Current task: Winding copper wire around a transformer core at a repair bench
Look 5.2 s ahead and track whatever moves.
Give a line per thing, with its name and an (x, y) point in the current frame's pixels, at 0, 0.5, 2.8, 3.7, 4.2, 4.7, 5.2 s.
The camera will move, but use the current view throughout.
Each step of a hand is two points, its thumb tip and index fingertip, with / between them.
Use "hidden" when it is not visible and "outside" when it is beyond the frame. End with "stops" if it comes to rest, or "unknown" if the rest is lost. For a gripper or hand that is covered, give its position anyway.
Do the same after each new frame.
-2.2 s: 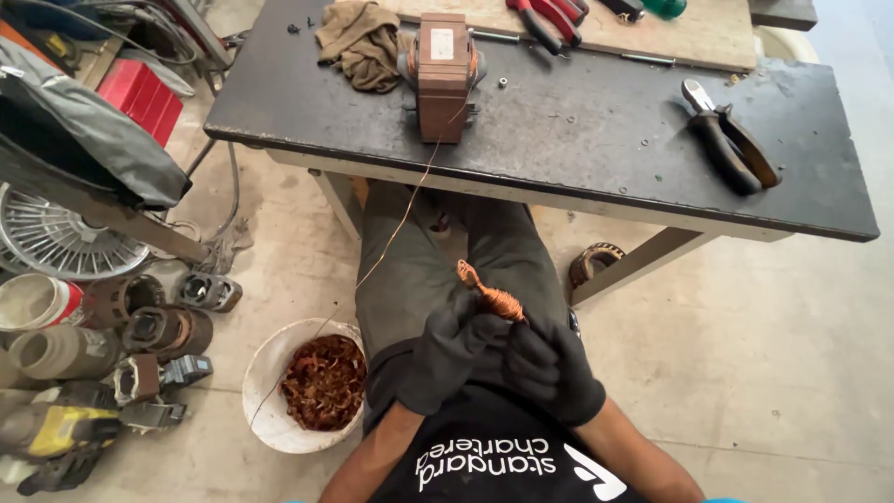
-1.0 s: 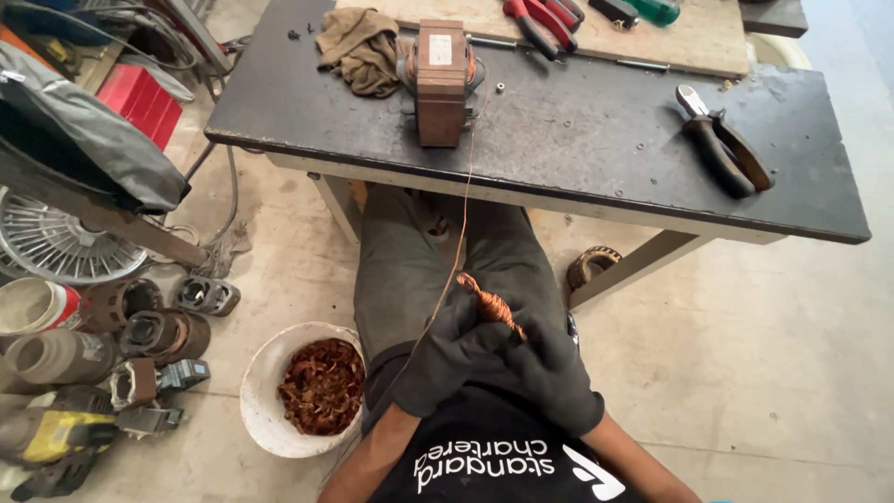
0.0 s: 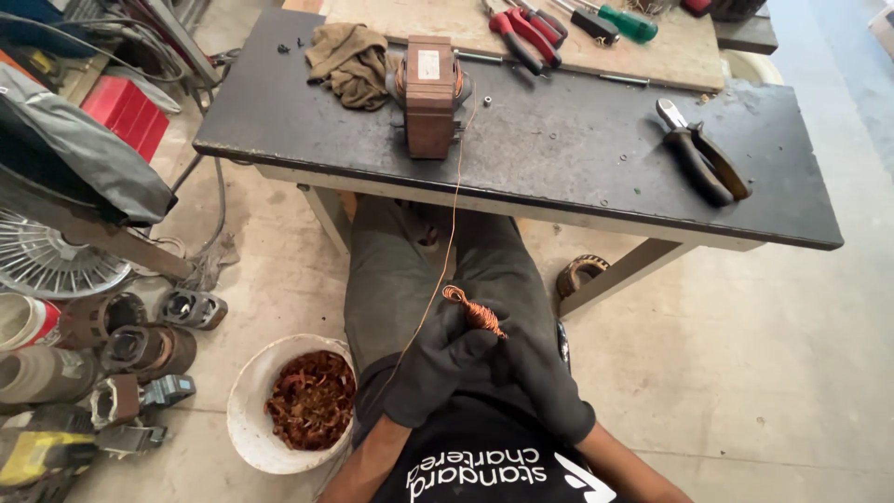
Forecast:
copper wire bundle: (479, 313) (494, 327) (490, 327) (483, 314) (482, 307) (486, 305) (494, 331)
left hand: (493, 334)/(501, 314) (496, 344)/(504, 330) (494, 341)/(506, 318) (491, 328)/(500, 302) (491, 323)/(509, 305) (486, 319)/(506, 299) (496, 344)/(510, 333)
right hand: (519, 360)/(511, 331) (513, 341)/(514, 359) (508, 346)/(537, 375) (509, 346)/(511, 345) (502, 344)/(505, 331) (506, 336)/(511, 327) (518, 344)/(534, 386)

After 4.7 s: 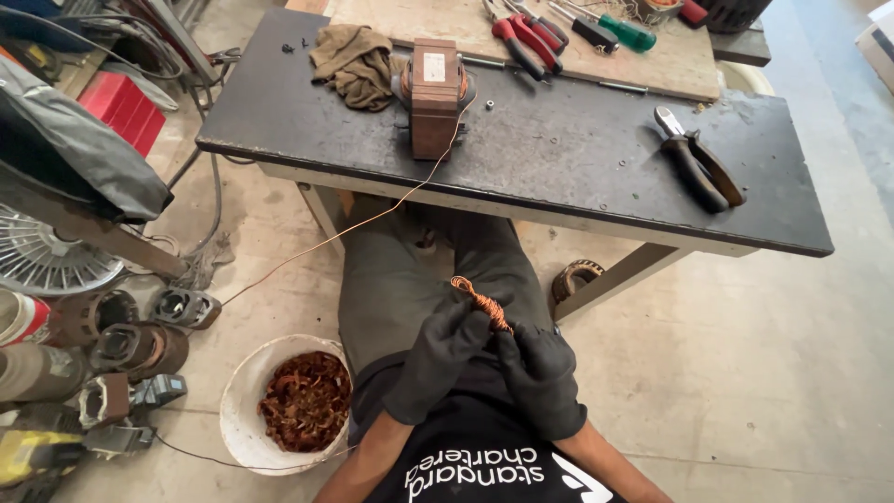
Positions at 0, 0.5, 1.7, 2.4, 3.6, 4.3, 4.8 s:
copper wire bundle: (486, 305) (495, 330) (481, 313) (482, 317) (477, 314) (479, 316) (484, 317)
left hand: (488, 318)/(507, 299) (496, 343)/(510, 332) (484, 327)/(493, 311) (480, 319)/(494, 307) (467, 310)/(479, 302) (473, 308)/(479, 305) (481, 318)/(490, 315)
right hand: (504, 336)/(509, 327) (518, 343)/(533, 385) (499, 354)/(497, 331) (508, 338)/(528, 369) (494, 364)/(495, 340) (484, 311)/(483, 341) (504, 332)/(528, 373)

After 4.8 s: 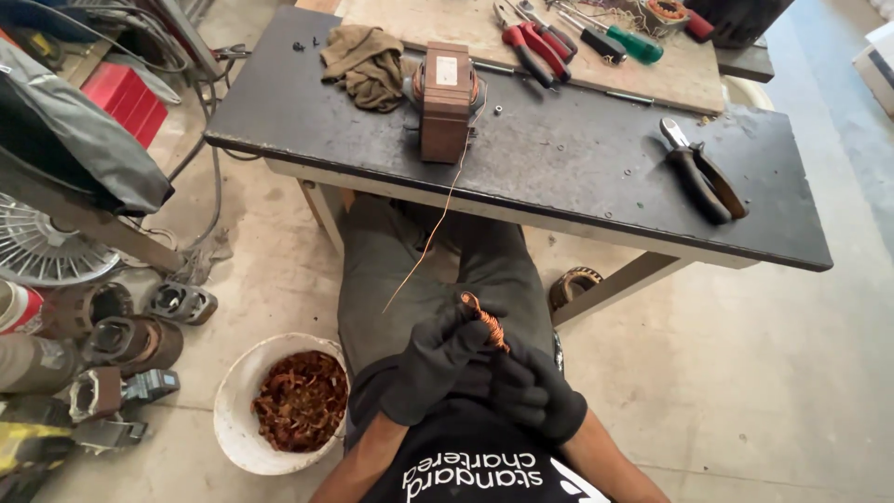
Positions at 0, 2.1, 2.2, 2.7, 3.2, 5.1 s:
copper wire bundle: (489, 323) (481, 316) (485, 320) (477, 315) (474, 311) (439, 315)
left hand: (487, 324)/(495, 321) (473, 313)/(481, 309) (479, 315)/(491, 305) (466, 307)/(476, 301) (469, 308)/(482, 305) (407, 315)/(421, 312)
right hand: (508, 338)/(531, 381) (496, 345)/(498, 332) (510, 345)/(511, 370) (499, 343)/(495, 338) (490, 343)/(488, 334) (470, 349)/(472, 342)

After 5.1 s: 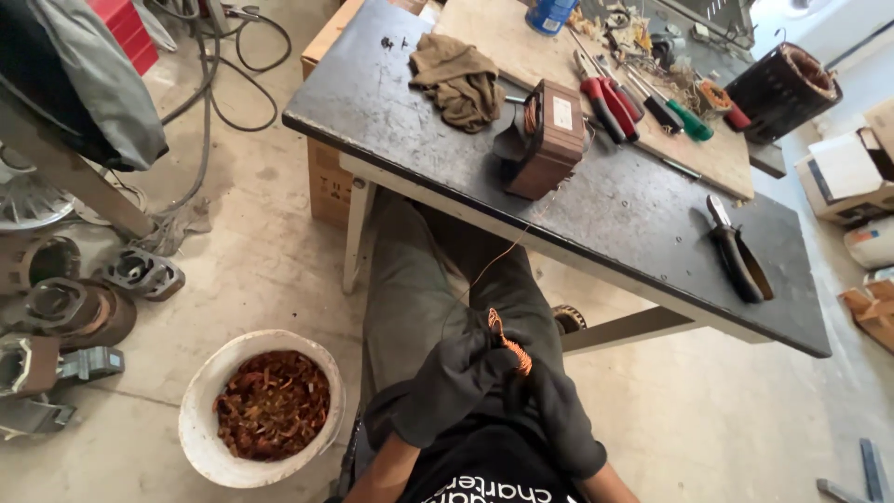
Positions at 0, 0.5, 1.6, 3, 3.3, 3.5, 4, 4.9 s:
copper wire bundle: (513, 349) (514, 347) (631, 356) hidden (620, 251) (646, 232) (667, 228) (668, 197)
left hand: (513, 353)/(520, 350) (517, 354)/(527, 353) (676, 373)/(671, 361) unknown
right hand: (523, 385)/(522, 377) (530, 381)/(532, 395) (610, 367)/(621, 405) unknown

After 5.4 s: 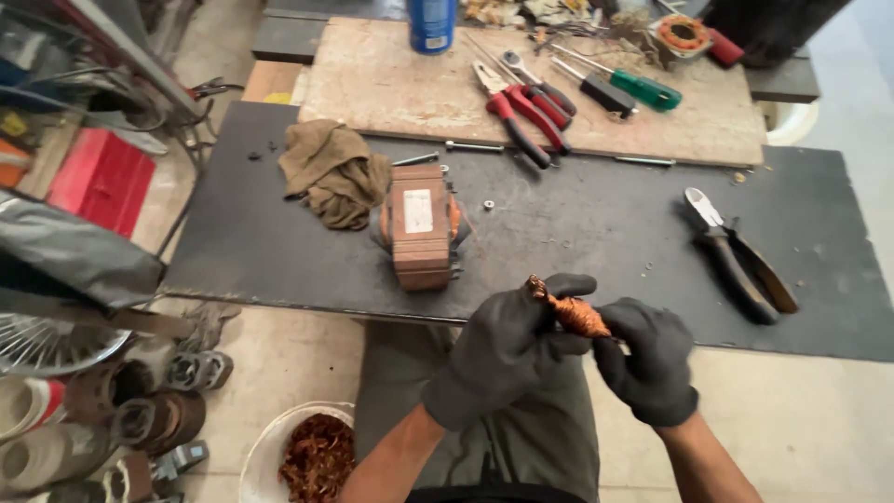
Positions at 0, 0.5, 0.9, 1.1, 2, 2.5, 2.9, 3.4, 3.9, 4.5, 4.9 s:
copper wire bundle: (576, 314) (559, 289) (556, 259) (542, 256) (548, 265) (558, 267) (562, 269) (568, 270) (578, 273) (576, 267) (590, 263)
left hand: (584, 338)/(585, 284) (573, 308)/(580, 268) (557, 282)/(560, 241) (532, 267)/(555, 230) (549, 273)/(566, 247) (561, 280)/(578, 249) (562, 282)/(572, 246) (551, 294)/(577, 239) (572, 298)/(585, 238) (576, 300)/(572, 230) (546, 325)/(571, 281)
right hand: (601, 332)/(592, 313) (575, 328)/(576, 308) (591, 291)/(565, 313) (567, 274)/(561, 324) (542, 303)/(557, 326) (551, 314)/(543, 287) (557, 310)/(552, 292) (556, 303)/(582, 218) (549, 295)/(576, 216) (558, 295)/(581, 221) (563, 282)/(567, 241)

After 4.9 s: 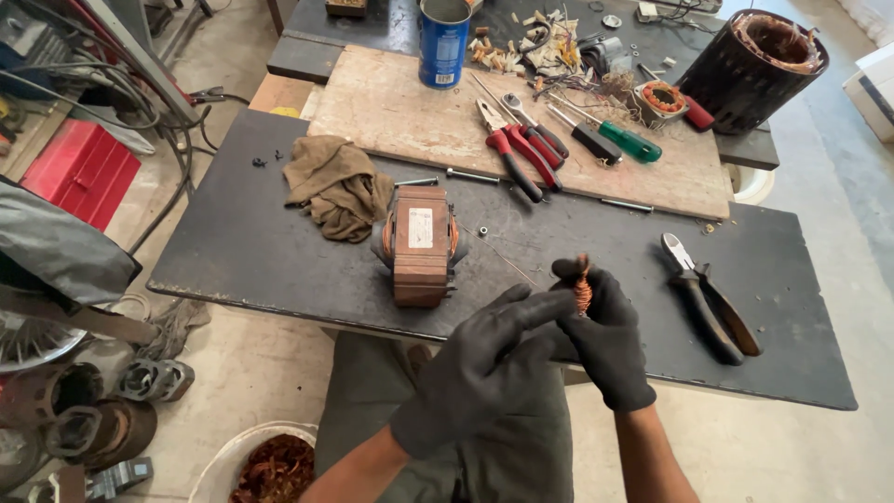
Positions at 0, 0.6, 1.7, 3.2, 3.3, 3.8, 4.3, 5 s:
copper wire bundle: (581, 291) (560, 241) (561, 211) (553, 220) stops
left hand: (546, 337)/(570, 299) (292, 256)/(301, 229) (385, 249)/(392, 228) (377, 227)/(367, 212) (379, 227)/(363, 208) (381, 251)/(381, 238) (397, 269)/(398, 257) (364, 235)/(360, 216)
right hand: (555, 307)/(560, 269) (544, 242)/(561, 225) (547, 233)/(548, 204) (439, 236)/(448, 215) (439, 236)/(444, 216) (465, 226)/(471, 212) (464, 232)/(472, 208) (437, 242)/(448, 223)

